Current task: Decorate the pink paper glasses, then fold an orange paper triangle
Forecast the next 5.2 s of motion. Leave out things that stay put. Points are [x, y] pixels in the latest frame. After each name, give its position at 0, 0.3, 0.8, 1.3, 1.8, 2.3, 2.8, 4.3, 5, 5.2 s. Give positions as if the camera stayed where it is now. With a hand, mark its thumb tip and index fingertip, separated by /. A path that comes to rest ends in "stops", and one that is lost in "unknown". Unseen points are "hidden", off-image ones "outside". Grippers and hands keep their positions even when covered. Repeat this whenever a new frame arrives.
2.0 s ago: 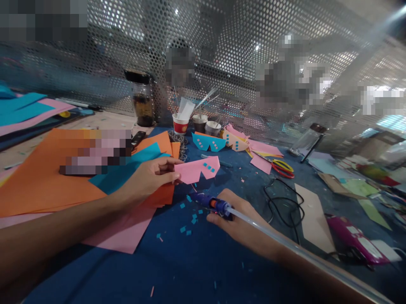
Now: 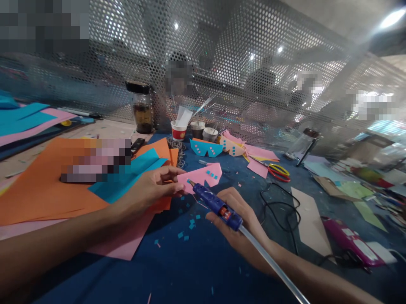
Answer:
blue hot glue gun: [216, 205] [215, 207] [213, 208] [212, 209] [211, 210] [212, 211] [226, 205] [215, 206] stops
left hand: [187, 185]/[185, 176] [188, 186]/[185, 177] [189, 188]/[186, 178] [190, 189]/[186, 179] [191, 191]/[186, 179] [190, 191]/[186, 181] [184, 181]/[180, 172] [190, 189]/[188, 178] [189, 188]/[186, 178] [188, 186]/[185, 176]

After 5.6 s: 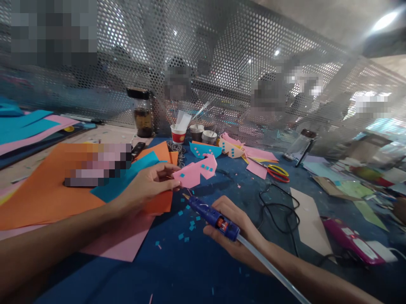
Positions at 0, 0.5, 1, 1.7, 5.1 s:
pink paper glasses: [195, 172] [193, 172] [198, 176] [200, 179] hidden
blue hot glue gun: [213, 217] [216, 214] [214, 207] stops
left hand: [183, 182]/[179, 172] [180, 181]/[177, 171] [185, 186]/[182, 176] [187, 189]/[184, 178] unknown
right hand: [205, 226]/[211, 224] [209, 231]/[216, 227] [206, 218]/[216, 221] [205, 215]/[217, 219] [206, 215]/[220, 220]

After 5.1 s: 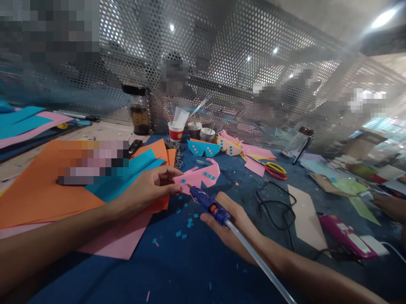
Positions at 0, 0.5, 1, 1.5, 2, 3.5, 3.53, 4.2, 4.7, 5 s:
blue hot glue gun: [209, 205] [210, 204] [211, 204] [219, 201] [231, 202] [208, 220] [208, 220] [206, 219] [215, 208] [214, 208]
right hand: [203, 213]/[218, 217] [204, 212]/[218, 216] [204, 213]/[217, 217] [208, 210]/[216, 214] [212, 211]/[218, 212] [203, 236]/[215, 231] [203, 236]/[215, 231] [201, 235]/[213, 229] [206, 222]/[219, 221] [210, 217]/[216, 214]

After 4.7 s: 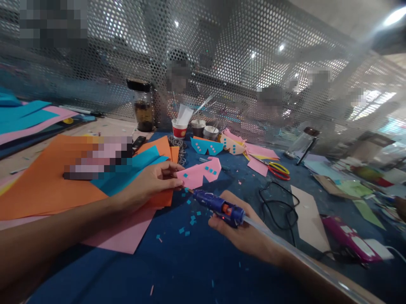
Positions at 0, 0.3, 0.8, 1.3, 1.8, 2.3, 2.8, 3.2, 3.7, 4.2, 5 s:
pink paper glasses: [199, 172] [199, 172] [200, 174] [201, 176] [201, 178] [201, 180] [201, 180] [201, 180] [201, 179] [199, 176] [199, 176]
blue hot glue gun: [219, 206] [217, 206] [212, 210] [211, 212] [210, 213] [210, 214] [209, 214] [209, 214] [211, 213] [217, 205] [216, 206]
right hand: [209, 219]/[222, 220] [213, 215]/[219, 212] [219, 216]/[217, 216] [227, 220]/[216, 214] [227, 220]/[216, 215] [229, 221]/[215, 214] [227, 220]/[215, 214] [226, 219]/[214, 213] [225, 220]/[216, 214] [211, 215]/[218, 215] [211, 214]/[219, 216]

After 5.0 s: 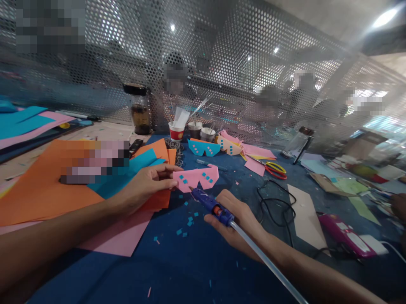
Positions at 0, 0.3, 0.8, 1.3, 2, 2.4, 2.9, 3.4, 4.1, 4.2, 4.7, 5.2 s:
blue hot glue gun: [213, 207] [213, 207] [212, 208] [211, 207] [211, 209] [211, 209] [211, 208] [216, 203] [224, 203] [224, 203] [221, 204] [226, 202]

